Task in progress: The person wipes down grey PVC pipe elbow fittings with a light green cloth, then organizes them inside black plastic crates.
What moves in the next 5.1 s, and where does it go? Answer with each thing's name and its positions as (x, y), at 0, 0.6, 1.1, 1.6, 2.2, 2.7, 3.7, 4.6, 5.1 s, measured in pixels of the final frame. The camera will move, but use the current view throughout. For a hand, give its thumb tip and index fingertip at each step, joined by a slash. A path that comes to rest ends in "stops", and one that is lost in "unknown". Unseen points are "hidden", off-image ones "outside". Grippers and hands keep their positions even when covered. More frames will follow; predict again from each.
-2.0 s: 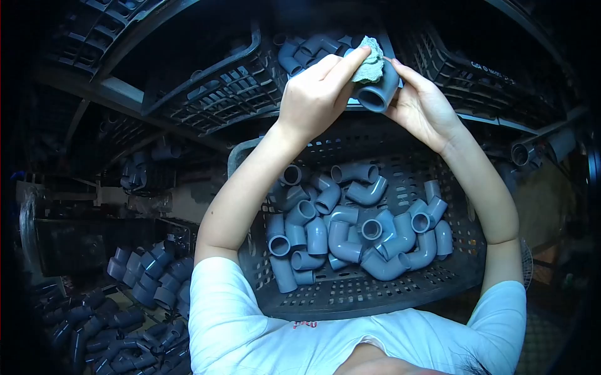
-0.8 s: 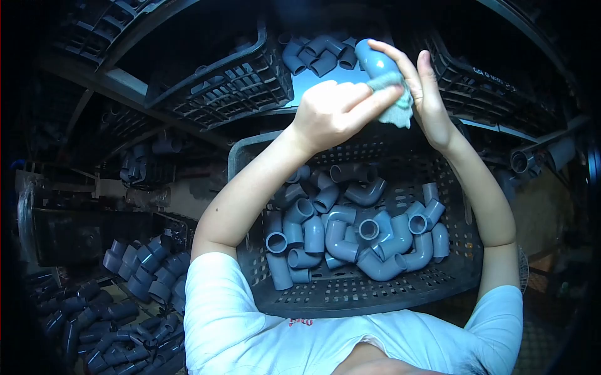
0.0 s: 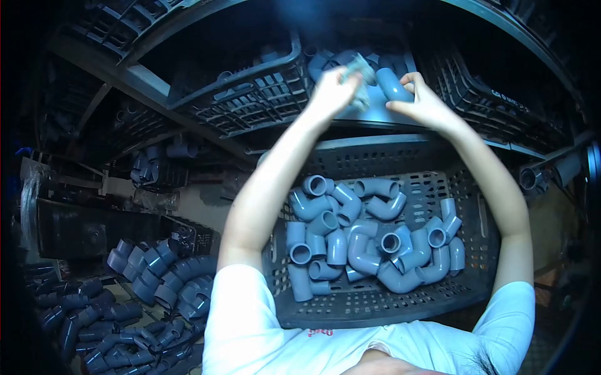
light green cloth: (359, 80) (386, 117) (376, 102) (386, 105) (382, 70) (418, 104) (408, 98) (432, 115) (432, 110)
grey PVC elbow fitting: (391, 88) (374, 46) hidden hidden hidden hidden hidden hidden hidden
grey PVC elbow fitting: (377, 187) (377, 187) (377, 187) (373, 186) (422, 103) (421, 120) (419, 117) (433, 101) (423, 95)
left hand: (364, 73)/(367, 77) (388, 115)/(388, 122) (378, 97)/(371, 95) (385, 93)/(391, 95) (385, 86)/(383, 73) (393, 111)/(419, 91) (386, 112)/(408, 85) (406, 127)/(430, 101) (404, 119)/(431, 96)
right hand: (388, 103)/(401, 80) (364, 51)/(378, 34) (387, 91)/(387, 92) (377, 199)/(380, 178) (434, 104)/(425, 108) (427, 110)/(407, 110) (432, 101)/(411, 94) (444, 90)/(420, 95) (447, 94)/(419, 89)

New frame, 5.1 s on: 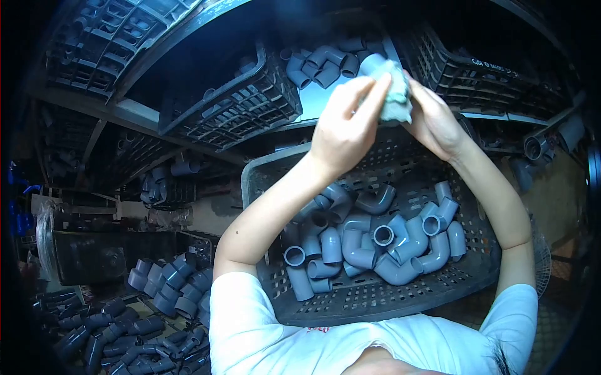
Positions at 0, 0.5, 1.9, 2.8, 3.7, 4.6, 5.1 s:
light green cloth: (394, 94) (379, 84) (400, 101) (406, 112) (376, 87) (401, 117) (375, 85)
grey PVC elbow fitting: (385, 80) (396, 97) (395, 94) (390, 94) (384, 127) (385, 88) (377, 109)
left hand: (368, 108)/(387, 79) (357, 102)/(376, 72) (381, 116)/(399, 95) (383, 121)/(402, 108) (358, 106)/(375, 82) (380, 128)/(403, 107) (353, 101)/(370, 75)
right hand: (411, 72)/(381, 74) (409, 69)/(380, 72) (415, 76)/(389, 83) (407, 73)/(386, 91) (397, 83)/(368, 109) (411, 69)/(379, 84) (403, 75)/(368, 79)

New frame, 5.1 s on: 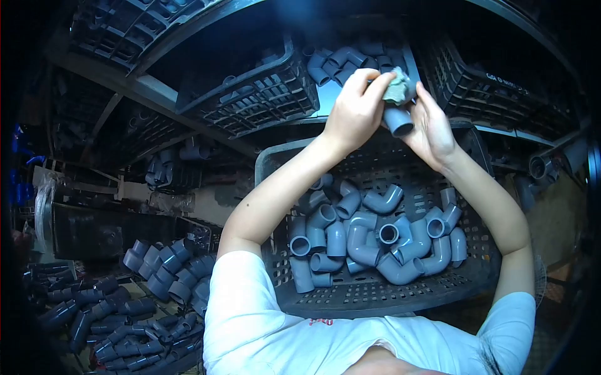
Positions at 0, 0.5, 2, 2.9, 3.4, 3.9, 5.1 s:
light green cloth: (397, 87) (408, 103) (386, 85) (416, 115) (393, 83) (392, 83) (399, 86)
grey PVC elbow fitting: (398, 109) (409, 84) (400, 94) (395, 85) (399, 104) (398, 75) (391, 88)
left hand: (375, 100)/(394, 77) (383, 110)/(406, 89) (370, 94)/(389, 76) (387, 120)/(415, 110) (372, 98)/(388, 75) (369, 95)/(388, 77) (375, 93)/(392, 80)
right hand: (423, 81)/(391, 81) (432, 71)/(399, 69) (395, 55)/(380, 72) (389, 64)/(374, 83) (402, 69)/(384, 74) (409, 57)/(391, 63) (397, 61)/(380, 65)

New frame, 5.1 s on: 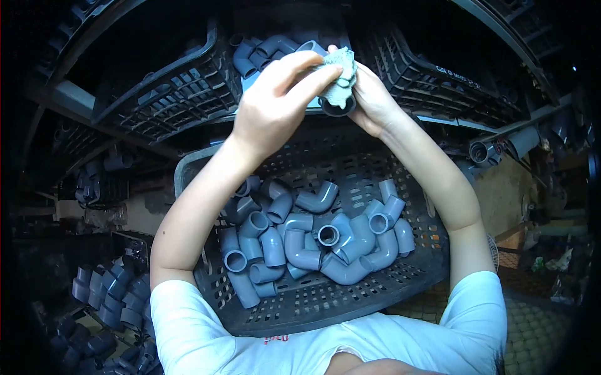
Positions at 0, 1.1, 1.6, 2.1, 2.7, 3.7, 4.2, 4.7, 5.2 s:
light green cloth: (340, 77) (322, 71) (334, 83) (364, 166) hidden (319, 103) (295, 42) (283, 53) (271, 69)
grey PVC elbow fitting: (329, 80) (344, 76) (344, 66) (280, 24) hidden hidden hidden hidden hidden
grey PVC elbow fitting: (317, 200) (317, 200) (317, 200) hidden hidden (315, 198) (318, 62) (300, 67) (288, 82)
left hand: (309, 86)/(332, 70) (295, 95)/(320, 60) (319, 104)/(330, 76) (330, 163)/(351, 149) (323, 178)/(325, 174) (314, 92)/(305, 96) (288, 57)/(287, 32) (314, 82)/(280, 49) (282, 73)/(269, 68)
right hand: (339, 48)/(317, 53) (350, 42)/(315, 54) (351, 39)/(327, 60) (271, 18)/(277, 16) (235, 27)/(236, 21) (327, 211)/(321, 188) (333, 36)/(299, 61) (322, 60)/(293, 66) unknown

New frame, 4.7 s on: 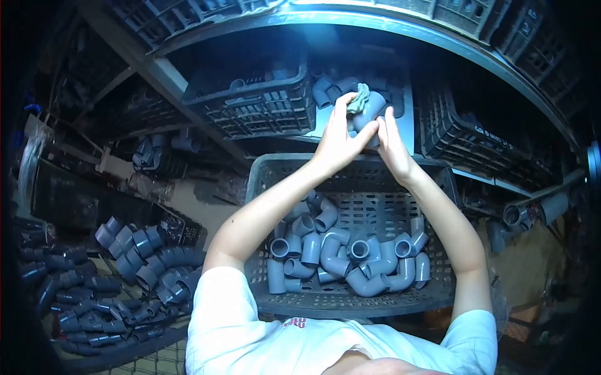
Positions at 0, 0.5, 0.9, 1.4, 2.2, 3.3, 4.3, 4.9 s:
light green cloth: (358, 99) (345, 107) (345, 108) (345, 109) (342, 108) (343, 103) (348, 110) (350, 112)
grey PVC elbow fitting: (368, 113) (356, 122) (355, 123) (356, 125) (353, 124) (358, 119) (364, 122) (362, 127)
left hand: (376, 127)/(356, 95) (354, 114)/(344, 106) (354, 115)/(344, 106) (354, 116)/(347, 108) (349, 116)/(344, 108) (354, 116)/(348, 105) (365, 125)/(344, 109) (365, 126)/(343, 111)

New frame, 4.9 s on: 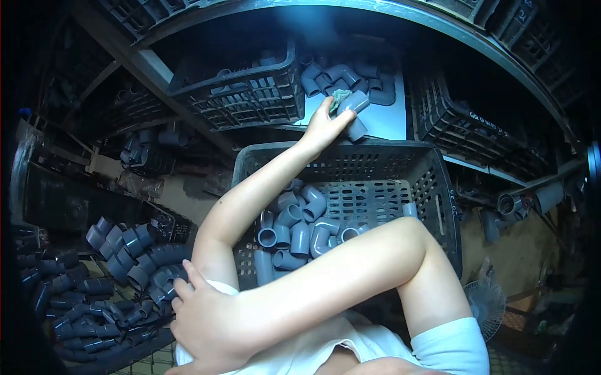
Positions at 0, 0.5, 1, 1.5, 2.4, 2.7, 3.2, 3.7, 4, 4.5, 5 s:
light green cloth: (339, 98) (336, 99) (337, 100) (334, 99) (332, 99) (332, 94) (343, 103) (380, 139) (378, 127) (371, 110) (378, 133)
grey PVC elbow fitting: (352, 112) (351, 112) (351, 113) (349, 112) (348, 112) (351, 103) (363, 94) (374, 106) (376, 101) (374, 123) (381, 104)
left hand: (355, 112)/(332, 97) (353, 113)/(332, 100) (353, 113)/(332, 100) (350, 109)/(339, 102) (349, 112)/(329, 99) (347, 114)/(332, 97) (343, 113)/(341, 92) (359, 138)/(385, 126) (353, 132)/(385, 115) (348, 115)/(379, 96) (354, 137)/(385, 122)
right hand: (175, 366)/(195, 326) outside outside outside/(188, 365) (223, 349)/(221, 322) (269, 177)/(271, 141) (374, 95)/(360, 94) (393, 98)/(362, 105) (392, 97)/(365, 105) (385, 93)/(357, 106) (395, 87)/(369, 96)

